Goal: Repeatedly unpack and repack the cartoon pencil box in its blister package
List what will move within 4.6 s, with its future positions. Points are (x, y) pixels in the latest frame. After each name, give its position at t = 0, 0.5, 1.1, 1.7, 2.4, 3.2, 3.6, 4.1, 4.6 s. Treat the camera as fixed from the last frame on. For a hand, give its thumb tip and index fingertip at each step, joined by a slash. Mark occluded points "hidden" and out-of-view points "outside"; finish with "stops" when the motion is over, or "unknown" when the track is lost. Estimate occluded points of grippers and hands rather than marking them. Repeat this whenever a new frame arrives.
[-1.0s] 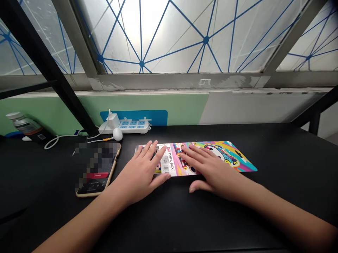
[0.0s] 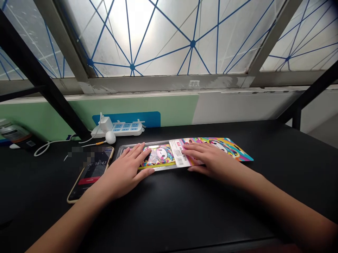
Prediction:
green cartoon pencil box: (157, 156) (157, 156) (157, 156) (157, 156) (148, 152) (148, 153) (152, 151) (165, 204) (176, 201)
clear plastic blister tray: (153, 157) (154, 155) (160, 151) (163, 151) (160, 152) stops
colorful cartoon backing card: (209, 152) (235, 145) (181, 197) (166, 184) (163, 181) stops
left hand: (153, 168)/(151, 150) (148, 162)/(148, 149) (151, 156)/(153, 147) (153, 160)/(154, 148) (154, 161)/(152, 147) (148, 155)/(146, 137) (143, 158)/(141, 143) (141, 209)/(140, 186) (141, 211)/(133, 174)
right hand: (190, 168)/(180, 154) (215, 147)/(200, 142) (144, 229)/(139, 205) (142, 212)/(130, 192) (169, 148)/(169, 144) (171, 156)/(175, 142) (181, 152)/(186, 146) (202, 203)/(197, 198) (205, 203)/(199, 176)

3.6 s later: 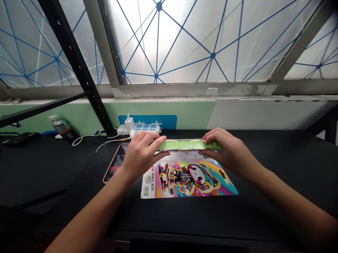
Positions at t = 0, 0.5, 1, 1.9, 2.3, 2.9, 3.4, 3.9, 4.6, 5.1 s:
green cartoon pencil box: (183, 145) (188, 185) (195, 186) (197, 188) (201, 186) (194, 189) (186, 185) (181, 182) (181, 182) (186, 181)
left hand: (168, 153)/(166, 140) (163, 196)/(164, 176) (163, 198)/(157, 166) (160, 193)/(156, 174) (164, 196)/(161, 182) (156, 182)/(156, 170) (164, 199)/(152, 161) (160, 194)/(149, 159) (146, 184)/(152, 169) (161, 196)/(152, 167)
right hand: (201, 151)/(205, 146) (220, 198)/(215, 193) (222, 199)/(217, 175) (235, 203)/(223, 180) (230, 188)/(226, 175) (223, 178)/(224, 181) (196, 178)/(193, 172) (183, 172)/(184, 171) (189, 175)/(188, 170) (231, 239)/(216, 178)

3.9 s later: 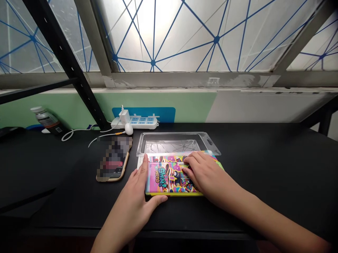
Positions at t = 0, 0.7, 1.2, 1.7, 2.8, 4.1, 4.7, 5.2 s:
green cartoon pencil box: (182, 178) (182, 179) (186, 177) (187, 174) (177, 145) (173, 142) (173, 142) (171, 147)
clear plastic blister tray: (177, 144) (177, 144) (177, 144) (177, 144) (177, 144) (175, 143) (173, 144) (170, 148)
colorful cartoon backing card: (180, 169) (180, 169) (180, 169) (180, 169) (180, 169) (190, 172) (200, 191) (237, 162)
left hand: (159, 190)/(147, 154) (143, 182)/(150, 164) (160, 193)/(150, 163) (141, 189)/(144, 162) (164, 152)/(153, 138) (183, 153)/(174, 138) (179, 148)/(173, 137) (175, 147)/(172, 145)
right hand: (183, 167)/(184, 166) (191, 172)/(191, 166) (232, 233)/(218, 173) (226, 175)/(218, 161) (201, 148)/(197, 141) (188, 190)/(178, 160) (190, 174)/(195, 169) (218, 147)/(228, 154)

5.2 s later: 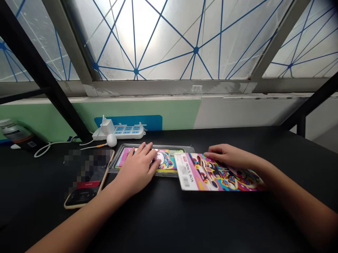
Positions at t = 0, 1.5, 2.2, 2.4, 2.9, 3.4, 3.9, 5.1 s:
green cartoon pencil box: (153, 160) (157, 164) (170, 168) (167, 168) hidden hidden hidden (164, 166)
clear plastic blister tray: (154, 160) (157, 165) (173, 169) (171, 169) hidden hidden hidden (167, 169)
colorful cartoon backing card: (222, 172) (226, 169) (227, 170) (217, 168) (173, 168) (182, 166) (181, 166) (166, 181)
left hand: (158, 159)/(157, 156) (164, 164)/(166, 157) (141, 141)/(149, 144) (137, 140)/(149, 143) (131, 137)/(145, 141) (143, 153)/(143, 143) (140, 147)/(140, 141) (168, 172)/(161, 153)
right hand: (203, 156)/(213, 162) (196, 151)/(199, 154) (211, 165)/(203, 152) (201, 165)/(196, 152) (152, 167)/(156, 153) (189, 156)/(189, 153) (187, 154)/(190, 151) (182, 183)/(172, 161)

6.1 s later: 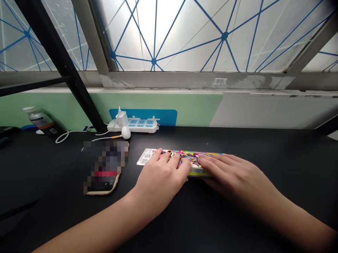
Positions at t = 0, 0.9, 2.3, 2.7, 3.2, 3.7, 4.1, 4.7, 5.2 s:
green cartoon pencil box: (193, 169) hidden (180, 161) (180, 161) (180, 161) (180, 155) (179, 153) (227, 238) (205, 223)
clear plastic blister tray: (193, 170) (183, 167) hidden (180, 156) stops
colorful cartoon backing card: (186, 158) (199, 167) (274, 177) (294, 219) (187, 200) (189, 197) stops
left hand: (185, 174)/(184, 165) (198, 194)/(182, 152) unknown
right hand: (207, 171)/(198, 164) (219, 183)/(203, 164) (252, 178)/(231, 162) (267, 220)/(234, 193) (155, 215)/(148, 192) (195, 159)/(192, 147) (193, 159)/(195, 146) (256, 220)/(240, 215) (233, 229)/(227, 195)

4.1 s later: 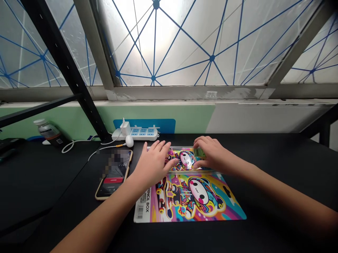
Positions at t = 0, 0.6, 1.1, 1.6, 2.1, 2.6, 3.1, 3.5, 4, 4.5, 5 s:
green cartoon pencil box: (178, 159) (212, 216) (200, 214) (206, 215) (202, 205) (197, 206) (191, 208) (191, 208) (196, 221) (194, 208) (193, 203)
left hand: (176, 160)/(171, 144) (165, 212)/(180, 203) (159, 222)/(155, 187) (160, 225)/(152, 183) (160, 219)/(156, 188) (156, 207)/(154, 188) (161, 219)/(147, 179) (160, 215)/(148, 178) (139, 205)/(146, 182) (153, 206)/(151, 185) (155, 228)/(143, 179)
right hand: (191, 164)/(193, 152) (242, 213)/(228, 209) (227, 224)/(220, 195) (230, 171)/(223, 170) (237, 221)/(225, 187) (224, 187)/(218, 172) (191, 194)/(188, 184) (185, 185)/(185, 185) (206, 235)/(208, 230) (237, 232)/(221, 189) (228, 209)/(224, 180)

